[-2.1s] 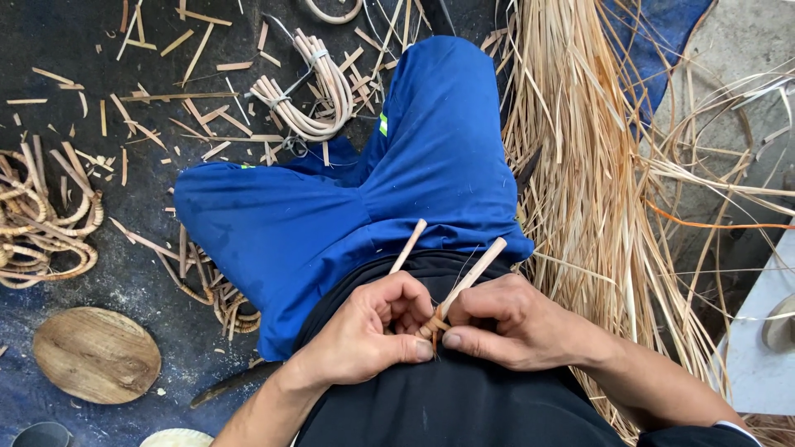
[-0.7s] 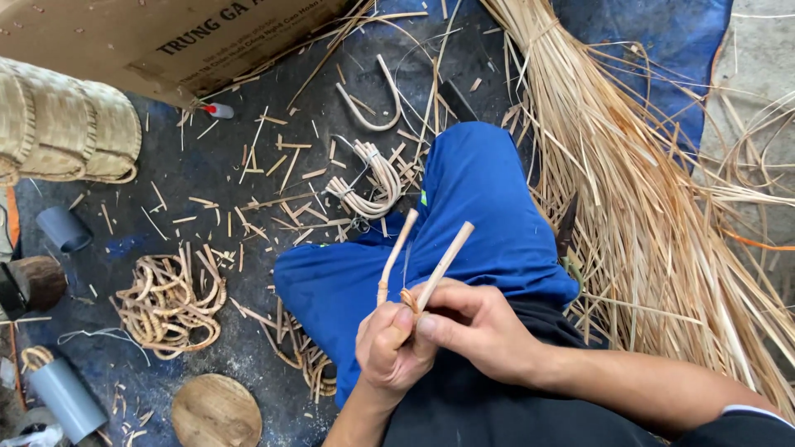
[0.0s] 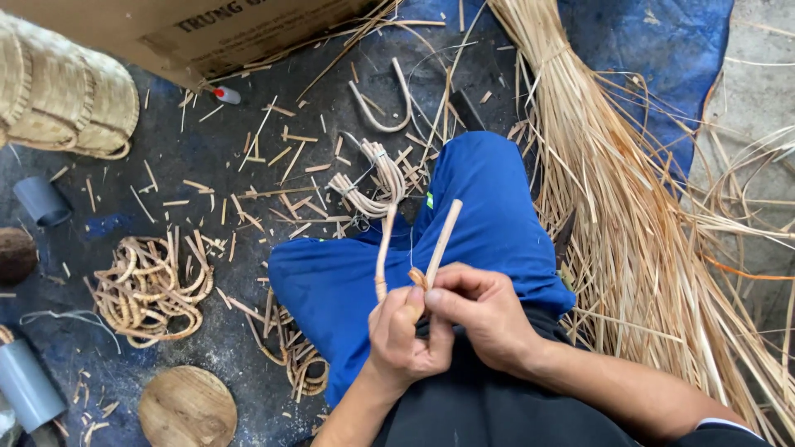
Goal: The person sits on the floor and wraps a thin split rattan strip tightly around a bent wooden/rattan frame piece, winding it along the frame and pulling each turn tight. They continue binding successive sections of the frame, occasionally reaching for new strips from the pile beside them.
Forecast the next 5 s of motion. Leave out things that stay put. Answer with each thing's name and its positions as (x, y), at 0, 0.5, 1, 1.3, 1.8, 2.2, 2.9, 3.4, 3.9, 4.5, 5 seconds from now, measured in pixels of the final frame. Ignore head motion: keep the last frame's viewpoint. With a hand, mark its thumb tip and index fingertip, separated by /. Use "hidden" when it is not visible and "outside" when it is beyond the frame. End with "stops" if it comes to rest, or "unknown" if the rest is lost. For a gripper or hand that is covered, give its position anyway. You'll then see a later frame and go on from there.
U-shaped rattan frame with finished wrapping: (416, 283) (409, 324) (390, 392) (393, 395) (402, 386) (399, 407) (425, 397) (430, 402) (361, 269) (354, 261) (402, 285)
green-handled scissors: (562, 246) (562, 246) (562, 246) (562, 246) (562, 246) (562, 246) (562, 246) (562, 246) (562, 246) (589, 300) (390, 306)
left hand: (436, 299)/(421, 293) (411, 349)/(400, 318) (362, 395)/(385, 376) (370, 390)/(389, 381) (373, 372)/(393, 363) (386, 413)/(393, 403) (436, 423)/(421, 429) (417, 391)/(407, 392) (349, 302)/(343, 266) (340, 296)/(334, 268) (397, 309)/(384, 263)
right hand: (433, 294)/(426, 293) (423, 307)/(421, 317) (402, 376)/(403, 382) (419, 389)/(435, 363) (461, 356)/(496, 341) (425, 414)/(424, 390) outside/(512, 435) outside (558, 255)/(569, 260) (598, 286)/(610, 290) (517, 309)/(528, 251)

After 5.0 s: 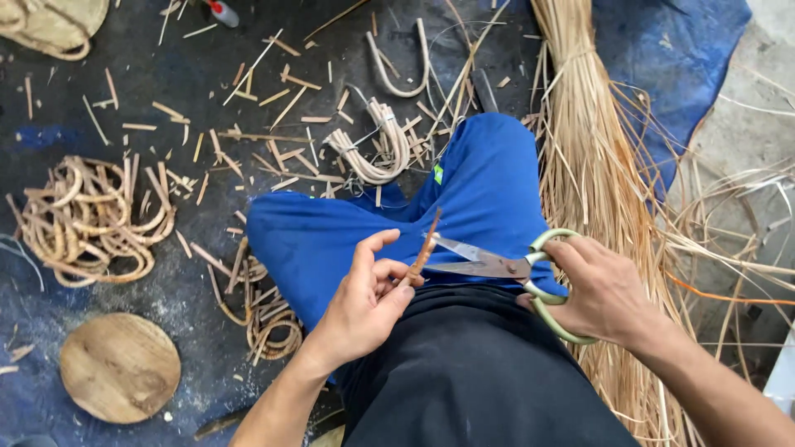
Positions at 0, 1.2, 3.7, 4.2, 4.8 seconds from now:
U-shaped rattan frame with finished wrapping: (416, 263) (304, 246) hidden hidden hidden
green-handled scissors: (515, 268) (579, 240) hidden hidden hidden
long thin split rattan strip: hidden hidden (503, 197) outside (507, 219)
left hand: (408, 287)/(399, 237) (258, 277)/(254, 250) unknown
right hand: (523, 302)/(544, 247) (564, 250)/(589, 269) (524, 193)/(521, 193) outside outside/(759, 254)

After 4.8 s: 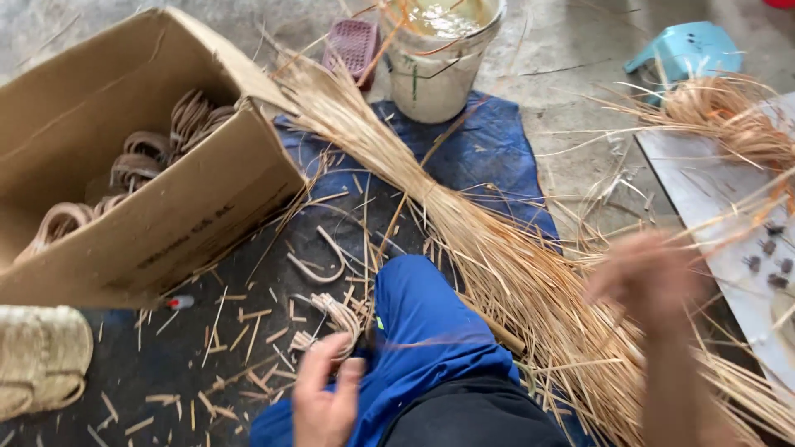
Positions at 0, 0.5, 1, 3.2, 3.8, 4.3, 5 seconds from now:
pale U-shaped rattan frame: (320, 264) (320, 264) (320, 264) (320, 264) (337, 265) (311, 272) (384, 348)
long thin split rattan strip: (416, 341) (392, 354) (427, 319) (470, 307) hidden hidden (472, 276)
left hand: (356, 359)/(345, 336) (335, 336)/(338, 324) (251, 335)/(252, 331) (329, 353)/(337, 351) outside (335, 431)/(300, 434) (395, 379)/(397, 364)
right hand: (622, 265)/(603, 272) (453, 377)/(432, 354) (629, 302)/(621, 289) (635, 289)/(615, 249) (356, 290)/(356, 282) (346, 293)/(345, 291) (480, 289)/(457, 271)

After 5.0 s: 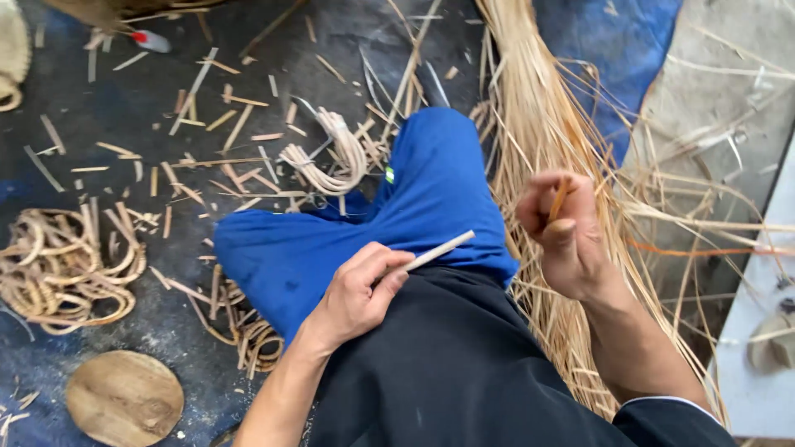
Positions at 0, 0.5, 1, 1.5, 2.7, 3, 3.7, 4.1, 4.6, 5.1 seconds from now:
pale U-shaped rattan frame: (416, 262) (445, 241) (448, 231) (448, 233) (447, 252) (433, 223) (420, 229) (419, 223) (453, 236) (463, 236)
long thin split rattan strip: (559, 205) (462, 262) (444, 274) (440, 277) (550, 260) (545, 256) (547, 251) (549, 243) (465, 270) (436, 198)
left hand: (400, 268)/(407, 253) (417, 290)/(412, 273) (422, 290)/(420, 273) (418, 289)/(423, 268) (420, 278)/(412, 271) (405, 260)/(396, 257) (398, 249)/(394, 245) (397, 246)/(393, 242) (415, 266)/(413, 260) (411, 264)/(415, 253)
right hand: (565, 230)/(536, 186) (475, 267)/(466, 256) (464, 279)/(455, 272) (466, 285)/(448, 275) (455, 256)/(440, 262) (433, 272)/(422, 268) (438, 278)/(430, 263) (439, 270)/(422, 254) (402, 246)/(409, 250) (396, 260)/(397, 265)

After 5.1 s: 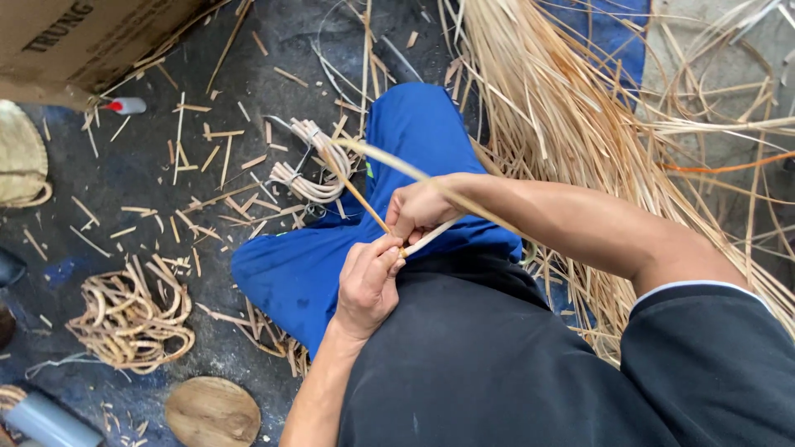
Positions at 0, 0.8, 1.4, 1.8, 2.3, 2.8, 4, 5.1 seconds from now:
pale U-shaped rattan frame: (412, 246) (409, 237) (400, 234) (416, 248) (397, 232) (399, 223) (411, 282) (377, 234)
long thin split rattan strip: (416, 176) (413, 124) (508, 282) (400, 239) (397, 251) (501, 296) (407, 287) (386, 256)
left hand: (398, 256)/(395, 247) (389, 240)/(387, 243) (382, 252)/(373, 252) (400, 262)/(396, 259) (381, 242)/(375, 242) (387, 233)/(384, 234) (393, 296)/(384, 295) (366, 249)/(358, 249)
right hand: (393, 246)/(394, 250) (435, 269)/(424, 234) (410, 236)/(399, 200) (399, 227)/(398, 221) (400, 259)/(414, 268) (414, 256)/(397, 244) (430, 286)/(424, 282) (393, 275)/(409, 269)

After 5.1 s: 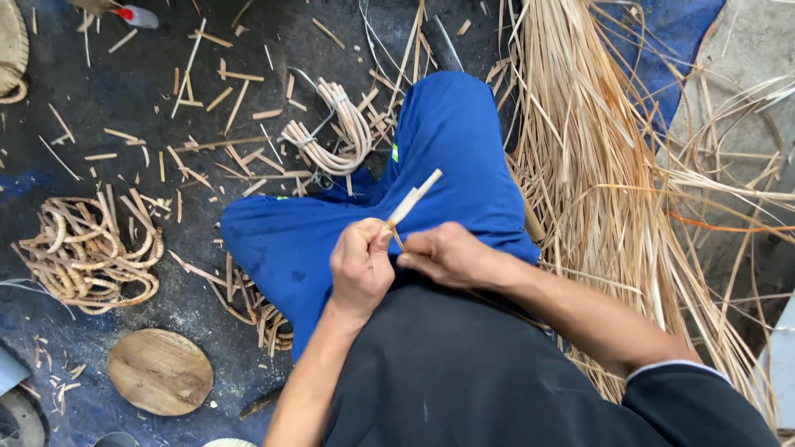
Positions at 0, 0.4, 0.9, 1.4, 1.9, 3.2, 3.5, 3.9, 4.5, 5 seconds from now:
pale U-shaped rattan frame: (397, 216) (400, 217) (419, 217) (440, 250) (450, 257) (417, 245) (430, 255) (420, 234) (429, 225) (403, 249)
long thin split rattan strip: (399, 241) (467, 293) (474, 301) (485, 176) (471, 183) (451, 225) (442, 212) (459, 187) (466, 321) (466, 272)
left hand: (382, 230)/(375, 229) (384, 219)/(379, 223) (404, 227)/(399, 225) (426, 254)/(424, 250) (426, 263)/(430, 257) (407, 251)/(399, 250) (410, 262)/(415, 246) (398, 254)/(401, 243) (401, 241)/(399, 241) (397, 255)/(392, 256)
right hand: (400, 262)/(418, 258) (420, 239)/(417, 240) (420, 249)/(415, 235) (416, 228)/(430, 239) (416, 251)/(425, 260) (400, 233)/(406, 232) (403, 246)/(416, 255) (484, 168)/(500, 188) (425, 263)/(417, 254) (405, 254)/(408, 243)

